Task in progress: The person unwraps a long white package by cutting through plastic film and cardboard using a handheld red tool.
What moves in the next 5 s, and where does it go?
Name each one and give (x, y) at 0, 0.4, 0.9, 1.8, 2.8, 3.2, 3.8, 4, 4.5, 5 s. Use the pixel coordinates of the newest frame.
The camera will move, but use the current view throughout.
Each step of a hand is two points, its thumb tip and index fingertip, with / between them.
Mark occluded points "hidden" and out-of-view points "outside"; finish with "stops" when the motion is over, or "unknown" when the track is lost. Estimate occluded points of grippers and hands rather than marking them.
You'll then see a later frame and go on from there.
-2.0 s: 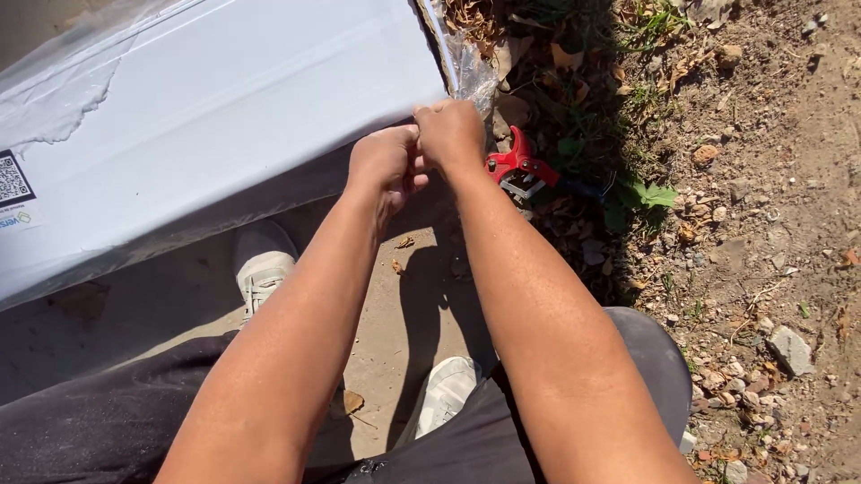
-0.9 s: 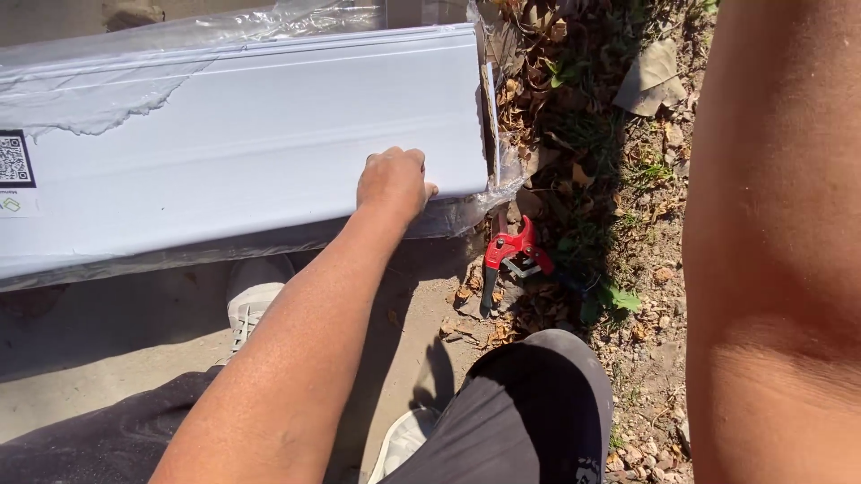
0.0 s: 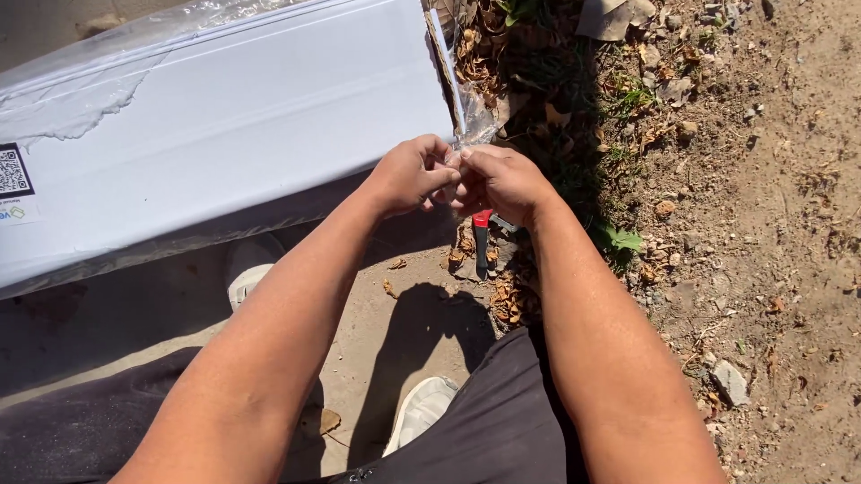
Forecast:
left hand: (453, 180)/(449, 164) (428, 211)/(431, 211) (409, 209)/(386, 169) (484, 187)/(463, 161) (523, 203)/(523, 186) (515, 176)/(500, 176) (473, 152)/(479, 130) (485, 165)/(492, 137) (438, 198)/(433, 198) (441, 235)/(439, 222)
right hand: (457, 156)/(459, 172) (503, 189)/(511, 204) (527, 188)/(531, 196) (536, 207)/(541, 231) (517, 141)/(502, 169) (521, 128)/(516, 154) (507, 158)/(489, 146) (531, 145)/(489, 126) (497, 190)/(506, 183) (531, 204)/(539, 198)

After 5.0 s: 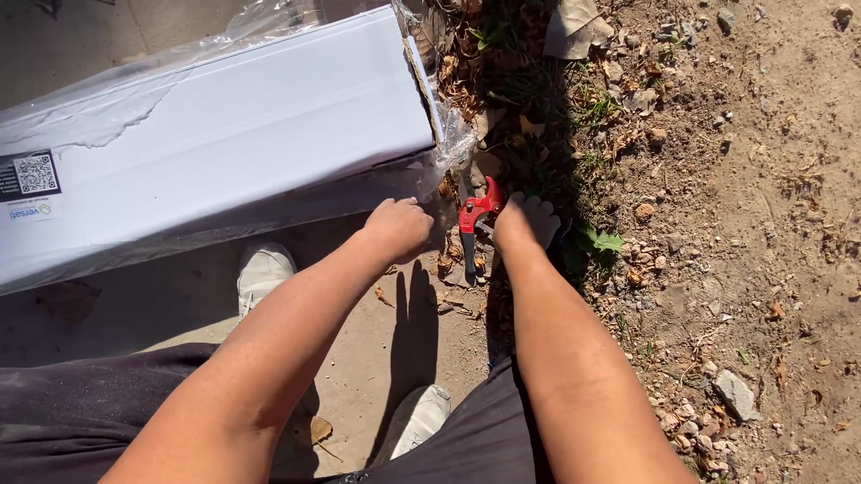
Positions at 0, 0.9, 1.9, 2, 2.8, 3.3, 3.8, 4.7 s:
left hand: (424, 235)/(423, 224) (325, 26)/(335, 37) (369, 33)/(379, 32) (375, 31)/(383, 33) (379, 25)/(378, 22) (382, 26)/(380, 36) (377, 22)/(367, 25) (367, 15)/(362, 13)
right hand: (511, 207)/(519, 203) (457, 166)/(480, 153) (376, 150)/(420, 90) (377, 150)/(420, 91) (378, 148)/(422, 93) (377, 148)/(421, 91) (384, 156)/(425, 102) (394, 81)/(412, 58)

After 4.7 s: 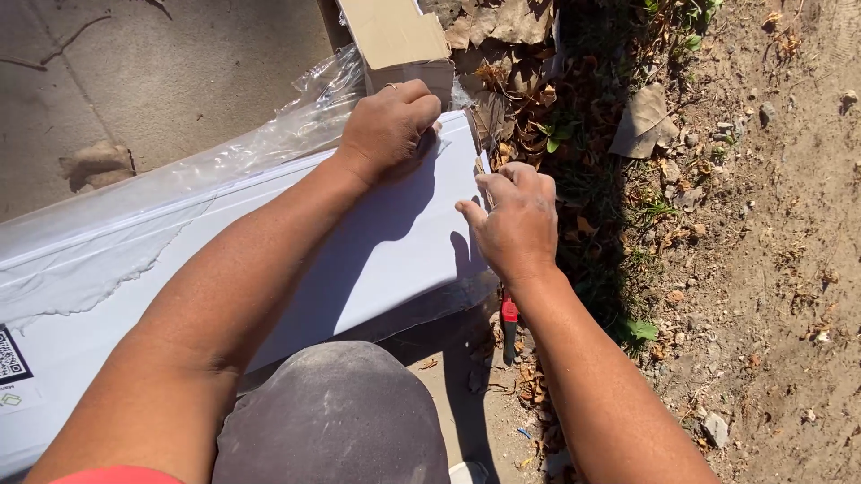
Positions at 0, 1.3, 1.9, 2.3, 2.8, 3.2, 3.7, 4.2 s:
clear tape strip: (439, 142) (430, 169) (393, 98) (386, 97) (327, 61) (351, 239) (368, 335) hidden
left hand: (427, 122)/(422, 121) (427, 104)/(417, 105) (341, 49)/(359, 60) (333, 23)/(350, 39) (218, 41)/(220, 38) (317, 215)/(352, 195) (352, 368)/(363, 350) (338, 430)/(320, 411)
right hand: (459, 205)/(480, 176) (435, 179)/(438, 187) (433, 265)/(491, 208) (431, 265)/(495, 204) (456, 249)/(486, 216) (457, 268)/(476, 242) (391, 335)/(385, 343) (528, 316)/(529, 335)

